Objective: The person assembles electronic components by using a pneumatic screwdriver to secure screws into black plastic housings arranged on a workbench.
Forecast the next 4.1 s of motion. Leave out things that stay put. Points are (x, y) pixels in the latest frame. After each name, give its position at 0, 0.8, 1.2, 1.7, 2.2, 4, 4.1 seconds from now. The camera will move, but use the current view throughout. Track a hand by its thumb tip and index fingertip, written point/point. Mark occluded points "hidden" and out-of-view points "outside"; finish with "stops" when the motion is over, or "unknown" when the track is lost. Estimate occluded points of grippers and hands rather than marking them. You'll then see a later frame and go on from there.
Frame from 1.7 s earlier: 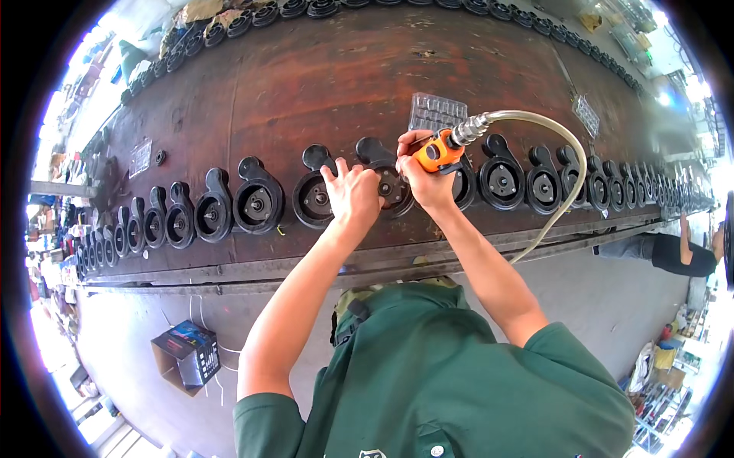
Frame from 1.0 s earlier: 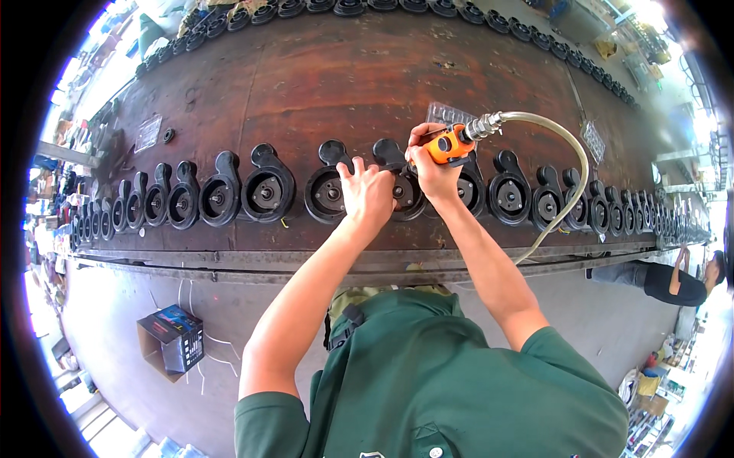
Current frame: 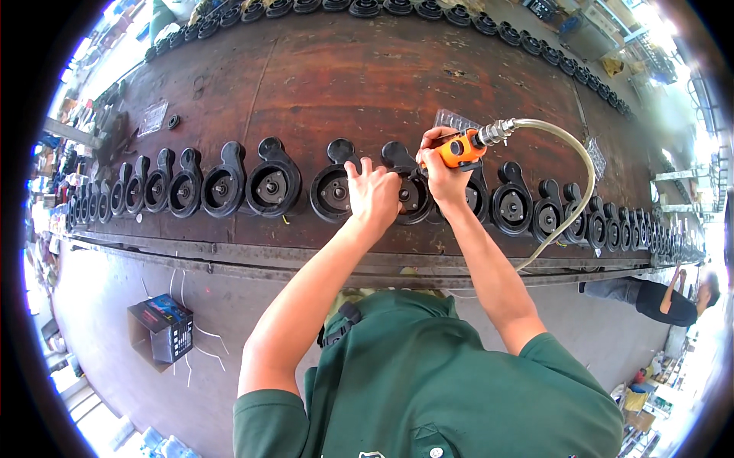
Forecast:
orange pneumatic screwdriver: (462, 149) (462, 150) (460, 150) (458, 148) (441, 147) (456, 147) (455, 146)
right hand: (424, 147)/(429, 135) (427, 146)/(431, 135) (422, 147)/(426, 136) (422, 148)/(426, 137) (406, 150)/(406, 137) (418, 148)/(423, 137) (418, 148)/(423, 137)

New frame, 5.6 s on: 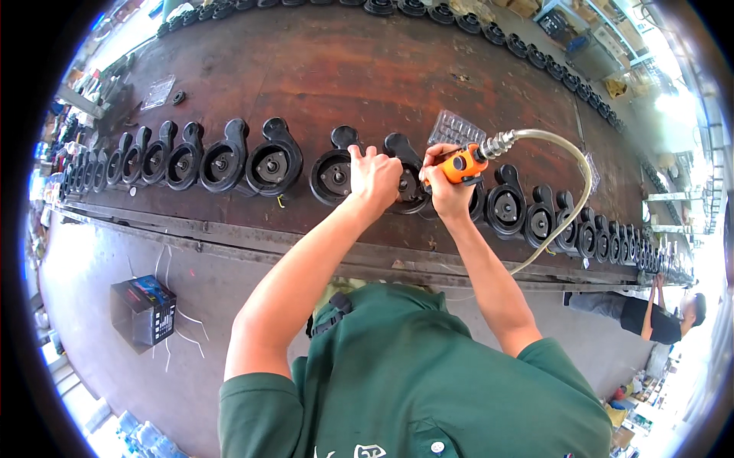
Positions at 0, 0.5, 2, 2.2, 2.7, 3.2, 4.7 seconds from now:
orange pneumatic screwdriver: (463, 164) (461, 176) (422, 158) (426, 155) (417, 147) (466, 135) (458, 138)
left hand: (391, 194)/(393, 179) (392, 192)/(390, 177) (399, 197)/(386, 192) (399, 196)/(384, 188) (396, 192)/(385, 188) (399, 192)/(387, 190) (397, 194)/(391, 191)
right hand: (426, 166)/(432, 153) (424, 177)/(430, 165) (387, 164)/(390, 152) (389, 164)/(394, 151) (386, 158)/(388, 144) (430, 134)/(435, 123) (422, 148)/(421, 136)

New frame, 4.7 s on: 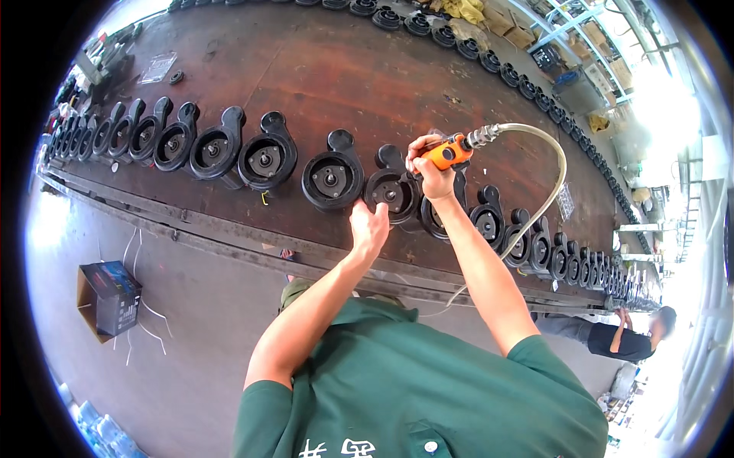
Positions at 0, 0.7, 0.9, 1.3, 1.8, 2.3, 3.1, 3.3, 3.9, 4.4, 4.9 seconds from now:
orange pneumatic screwdriver: (450, 152) (456, 168) (460, 189) (459, 193) (455, 192) (457, 196) (448, 201) (430, 186) (531, 215) (526, 235) (507, 214)
black plastic housing: (391, 195) (388, 192) (387, 192) (389, 193) (391, 194) (396, 198) (392, 199) (377, 190) (386, 192) stops
left hand: (381, 202)/(374, 200) (380, 201)/(369, 194) (379, 202)/(367, 194) (381, 203)/(368, 194) (383, 205)/(368, 193) (388, 209)/(368, 191) (384, 209)/(374, 196) (377, 198)/(363, 186) (426, 212)/(432, 194) (427, 213)/(436, 192) (422, 222)/(436, 197)
right hand: (413, 159)/(414, 147) (417, 161)/(425, 148) (423, 182)/(432, 169) (425, 187)/(434, 173) (422, 185)/(430, 173) (428, 177)/(441, 179) (415, 190)/(425, 178) (402, 182)/(407, 170) (507, 202)/(516, 191) (505, 218)/(513, 211) (484, 200)/(494, 192)

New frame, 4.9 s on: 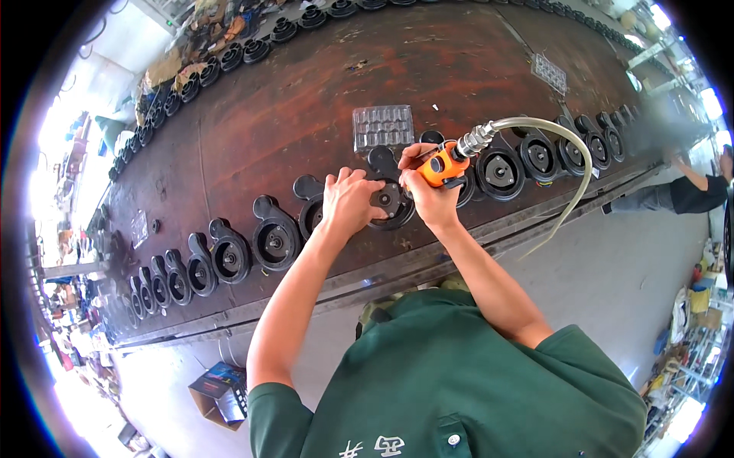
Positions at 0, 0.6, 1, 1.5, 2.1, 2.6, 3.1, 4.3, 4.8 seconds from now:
orange pneumatic screwdriver: (443, 166) (436, 156) (433, 145) (433, 142) (408, 146) (432, 163) (429, 168) (427, 177) (428, 168)
right hand: (405, 171)/(408, 155) (396, 163)/(399, 147) (396, 154)/(398, 139) (396, 150)/(398, 137) (378, 158)/(377, 147) (393, 177)/(392, 160) (393, 184)/(393, 169) (391, 193)/(390, 178) (396, 185)/(394, 169)

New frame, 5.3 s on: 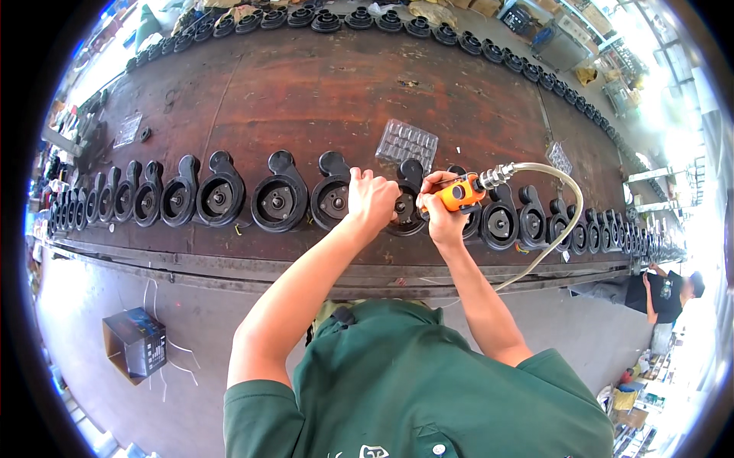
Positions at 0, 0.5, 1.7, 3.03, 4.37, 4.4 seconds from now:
orange pneumatic screwdriver: (461, 192) (461, 193) (447, 200) (448, 175) (425, 166) (425, 166)
left hand: (391, 216)/(393, 198) (391, 215)/(393, 198) (385, 235)/(381, 228) (393, 206)/(385, 206) (389, 207)/(378, 204) (389, 207)/(378, 204)
right hand: (425, 193)/(432, 179) (424, 194)/(430, 180) (413, 198)/(420, 189) (410, 175)/(415, 159) (391, 172)/(395, 161) (391, 172)/(395, 161)

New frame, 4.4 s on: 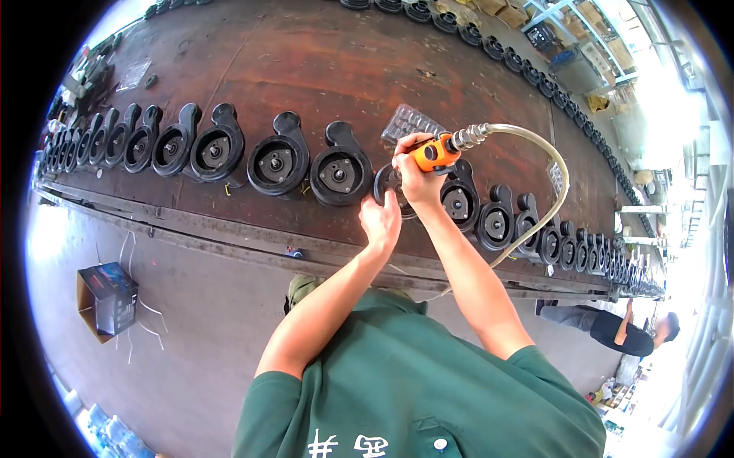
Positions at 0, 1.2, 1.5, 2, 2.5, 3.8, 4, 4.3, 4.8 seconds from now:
orange pneumatic screwdriver: (436, 152) (475, 162) (463, 162) (456, 156) (471, 188) (518, 249) (521, 259) (537, 253) (536, 238)
black plastic housing: (401, 190) (400, 189) (400, 189) (400, 188) (400, 190) (400, 176) (405, 164) stops
left hand: (388, 189)/(377, 185) (385, 178)/(379, 189) (385, 180)/(378, 188) (386, 178)/(379, 185) (386, 179)/(380, 184) (382, 171)/(383, 174) (393, 165)/(394, 178) (446, 217)/(441, 194) (437, 218)/(439, 192)
right hand: (400, 152)/(407, 142) (440, 154)/(449, 143) (428, 159)/(436, 150) (426, 156)/(433, 146) (433, 181)/(441, 166) (491, 231)/(507, 220) (498, 242)/(511, 229) (514, 233)/(527, 225) (514, 219)/(526, 211)

